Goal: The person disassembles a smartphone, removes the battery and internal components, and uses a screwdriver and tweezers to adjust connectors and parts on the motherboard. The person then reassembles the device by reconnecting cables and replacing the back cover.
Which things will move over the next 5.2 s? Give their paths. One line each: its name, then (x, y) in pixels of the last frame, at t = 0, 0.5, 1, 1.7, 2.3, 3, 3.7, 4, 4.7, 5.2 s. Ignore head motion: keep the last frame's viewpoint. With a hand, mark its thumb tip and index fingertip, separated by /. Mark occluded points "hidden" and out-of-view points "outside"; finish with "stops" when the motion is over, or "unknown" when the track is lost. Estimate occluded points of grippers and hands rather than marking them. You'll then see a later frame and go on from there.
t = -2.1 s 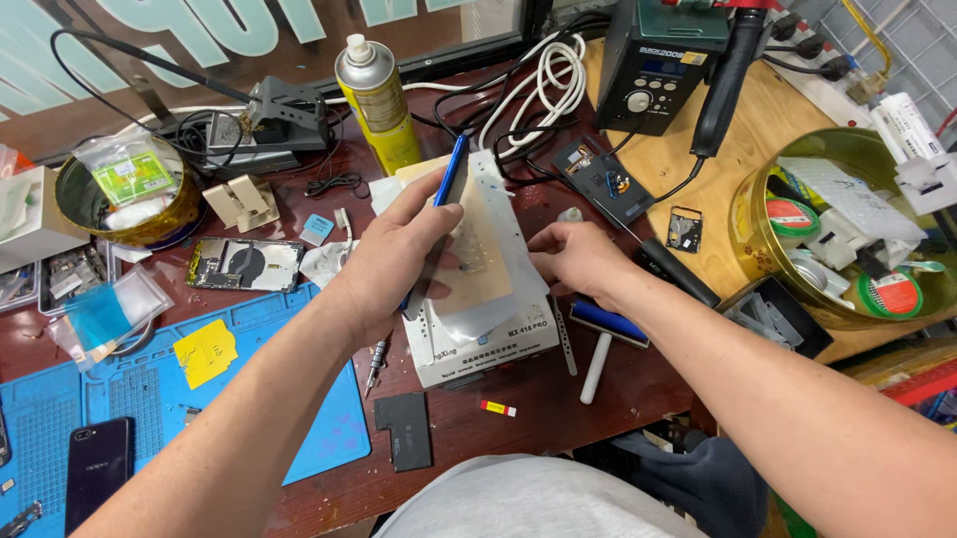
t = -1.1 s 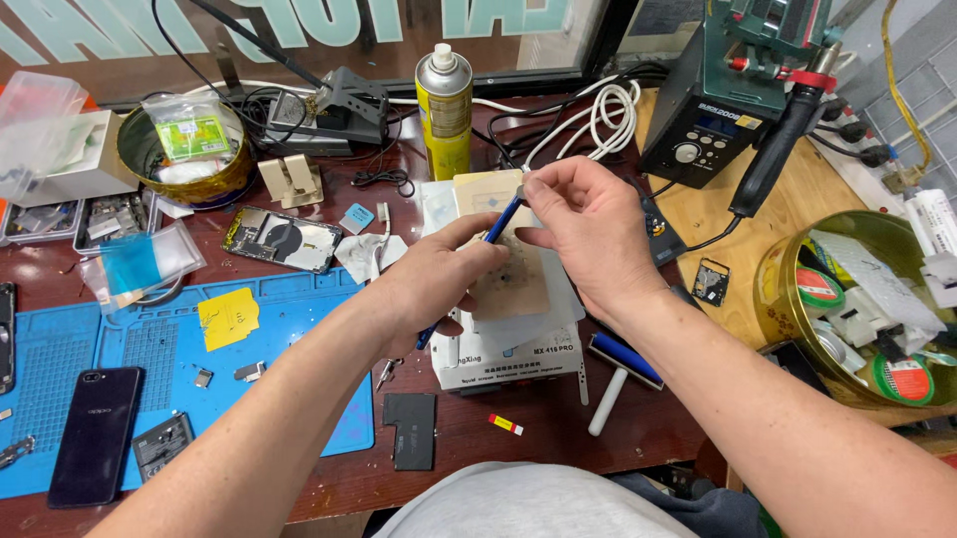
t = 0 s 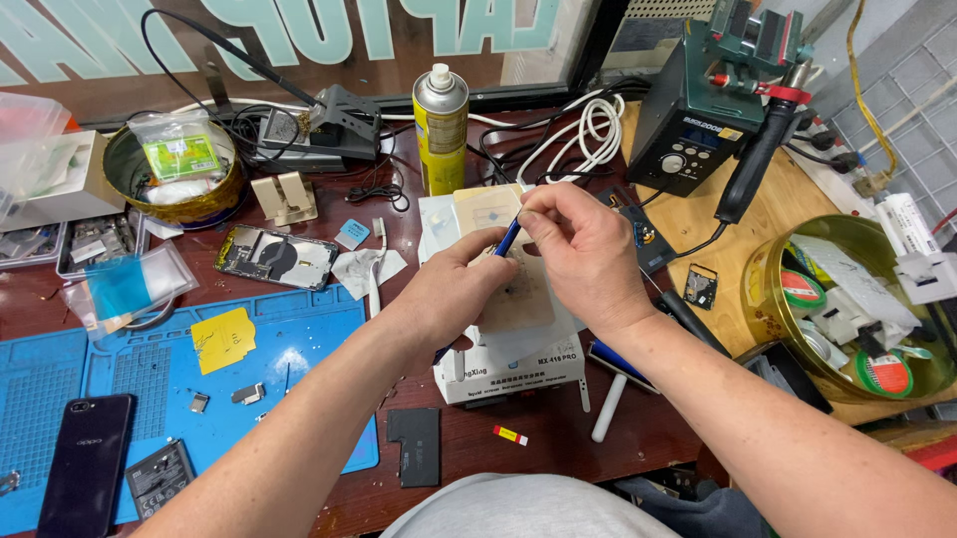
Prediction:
blue smartphone with exposed internals: (493, 266) (512, 265) (516, 286) (515, 297) stops
small thin metal blade: (523, 196) (548, 226) (562, 255) (564, 281) (561, 291) (561, 292) (563, 294) (564, 294) (563, 296) (564, 286)
left hand: (511, 266)/(510, 235) (525, 281)/(513, 237) (547, 310)/(526, 252) (529, 349)/(526, 295) (520, 352)/(528, 280) (519, 349)/(526, 281) (519, 352)/(527, 282) (518, 349)/(527, 284) (522, 350)/(529, 283) (530, 347)/(528, 287)
right hand: (522, 217)/(526, 212) (562, 221)/(556, 208) (571, 251)/(571, 262) (564, 287)/(574, 293) (570, 289)/(571, 299) (565, 286)/(572, 294) (570, 287)/(576, 291) (565, 288)/(572, 293) (564, 292)/(570, 298) (572, 288)/(566, 294)

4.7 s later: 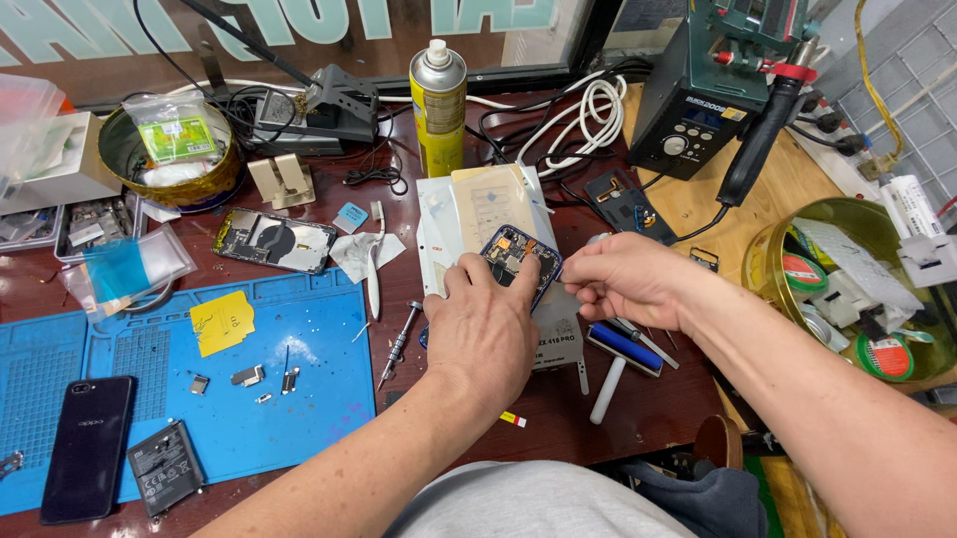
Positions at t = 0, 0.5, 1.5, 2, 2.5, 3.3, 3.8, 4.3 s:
blue smartphone with exposed internals: (510, 276) (510, 274) (507, 267) (509, 265) (512, 260) (511, 259) (494, 252) (495, 247)
small thin metal blade: (561, 276) (562, 267) (556, 234) (556, 232) (552, 228) (556, 226) (547, 208) (539, 208)
left hand: (518, 329)/(526, 262) (526, 327)/(524, 266) (520, 294)/(522, 234) (521, 297)/(523, 232) (522, 286)/(520, 224) (518, 287)/(520, 227) (517, 259)/(515, 221) (513, 259)/(515, 223)
right hand: (561, 273)/(567, 279) (569, 269)/(564, 275) (562, 241)/(545, 228) (560, 240)/(550, 227) (559, 238)/(549, 230) (566, 234)/(555, 228) (568, 205)/(566, 199) (547, 207)/(548, 204)

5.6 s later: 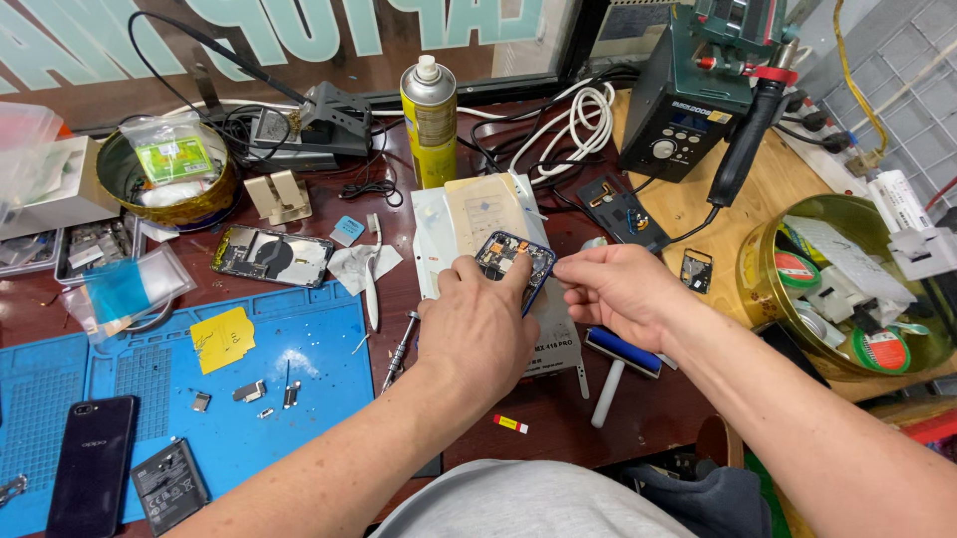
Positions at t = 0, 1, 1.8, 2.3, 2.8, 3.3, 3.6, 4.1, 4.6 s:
small thin metal blade: (553, 269) (547, 277) (554, 275) (576, 276) (553, 258) (551, 245) (550, 237) hidden hidden
left hand: (526, 331)/(519, 268) (513, 335)/(512, 274) (514, 334)/(511, 274) (521, 333)/(517, 268) (522, 328)/(517, 255) (519, 309)/(518, 243) (518, 307)/(518, 239) (514, 310)/(517, 246) (529, 314)/(515, 227)
right hand: (558, 266)/(561, 273) (551, 277)/(557, 283) (559, 276)/(561, 278) (580, 283)/(589, 287) (557, 268)/(549, 253) (554, 253)/(546, 241) (558, 245)/(554, 234) (568, 322)/(565, 317) (568, 249)/(558, 232)

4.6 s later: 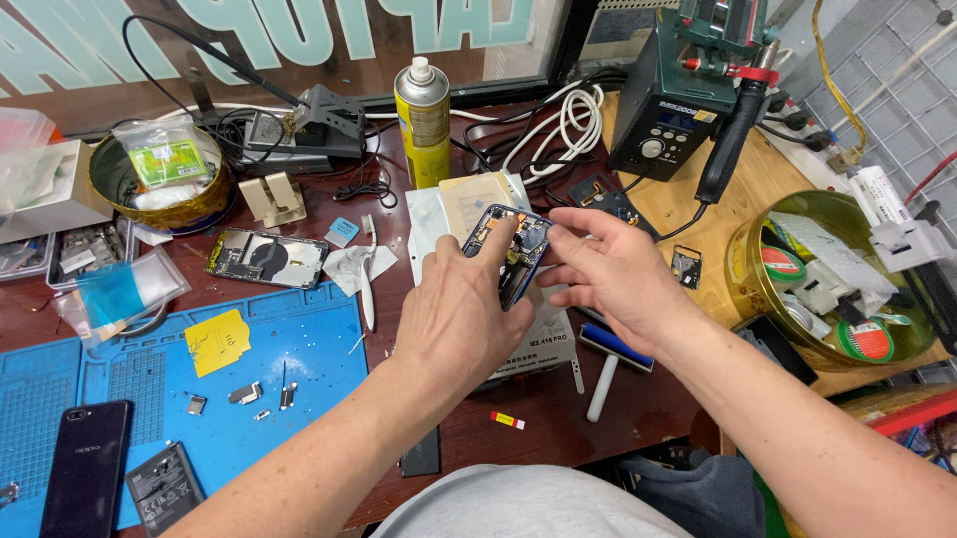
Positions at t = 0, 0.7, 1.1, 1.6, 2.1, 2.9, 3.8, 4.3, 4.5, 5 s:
blue smartphone with exposed internals: (499, 265) (467, 239) (487, 241) (492, 257) stops
left hand: (523, 304)/(509, 219) (440, 247)/(448, 220) (464, 248)/(463, 222) (473, 267)/(455, 243) (468, 253)/(436, 228) (463, 219)/(439, 227) (468, 217)/(450, 219) (464, 233)/(459, 231) (466, 235)/(457, 237) (463, 223)/(436, 225)
right hand: (560, 241)/(550, 225) (542, 252)/(541, 244) (542, 271)/(538, 269) (541, 270)/(541, 265) (497, 227)/(515, 198) (507, 224)/(501, 193) (504, 228)/(503, 209) (502, 237)/(498, 215) stops

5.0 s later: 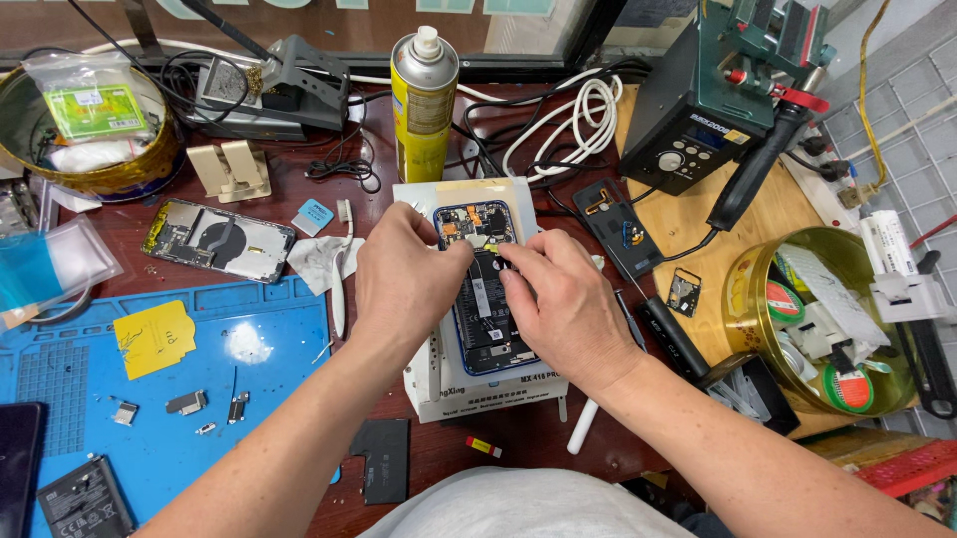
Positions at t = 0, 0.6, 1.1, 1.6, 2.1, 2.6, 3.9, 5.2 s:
blue smartphone with exposed internals: (487, 287) (488, 282) (489, 287) (490, 289) (490, 292) (489, 291) (496, 294) (518, 303)
left hand: (460, 246)/(427, 244) (462, 252)/(429, 249) (466, 253)/(432, 254) (466, 254)/(431, 255) (469, 257)/(433, 258) (469, 256)/(432, 256) (470, 256)/(433, 258) (500, 275)/(487, 285)
right hand: (508, 279)/(504, 249) (506, 267)/(502, 246) (488, 263)/(508, 242) (495, 256)/(505, 250) (508, 252)/(511, 251) (508, 252)/(516, 240) (530, 245)/(530, 239) (617, 240)/(634, 227)

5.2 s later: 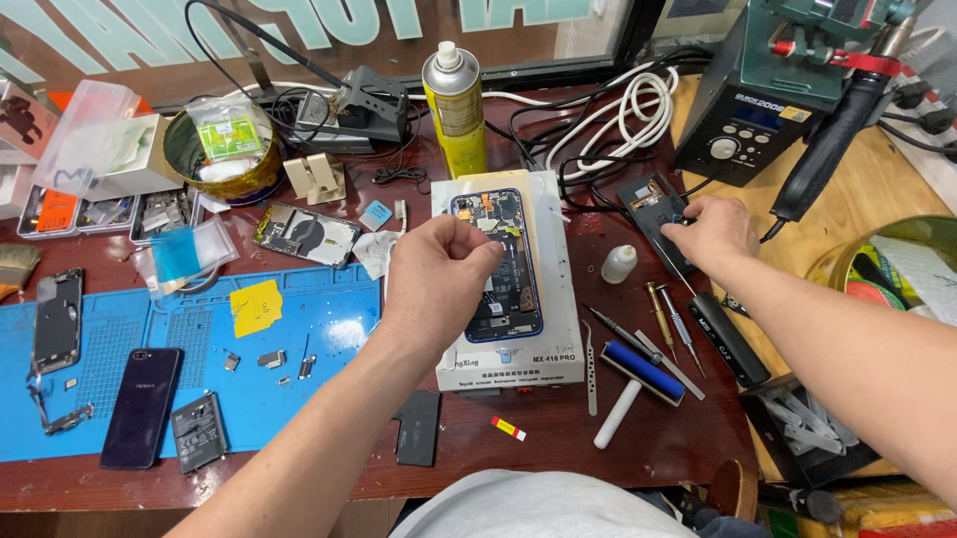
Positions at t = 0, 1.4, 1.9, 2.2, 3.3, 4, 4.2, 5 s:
small blue phone component: (676, 218) (502, 199) (433, 171) (434, 184) (442, 200) (453, 202) stops
left hand: (497, 251)/(487, 260) (514, 209)/(507, 203) (440, 187)/(433, 187) (438, 197)/(433, 194) (445, 214)/(443, 213) (461, 217)/(448, 213) stops
right hand: (667, 231)/(689, 217) (521, 191)/(527, 194) (586, 176)/(581, 180) (622, 191)/(618, 193) (579, 234)/(574, 235) (582, 248)/(576, 246) (583, 250)/(575, 249) (586, 254)/(577, 254)

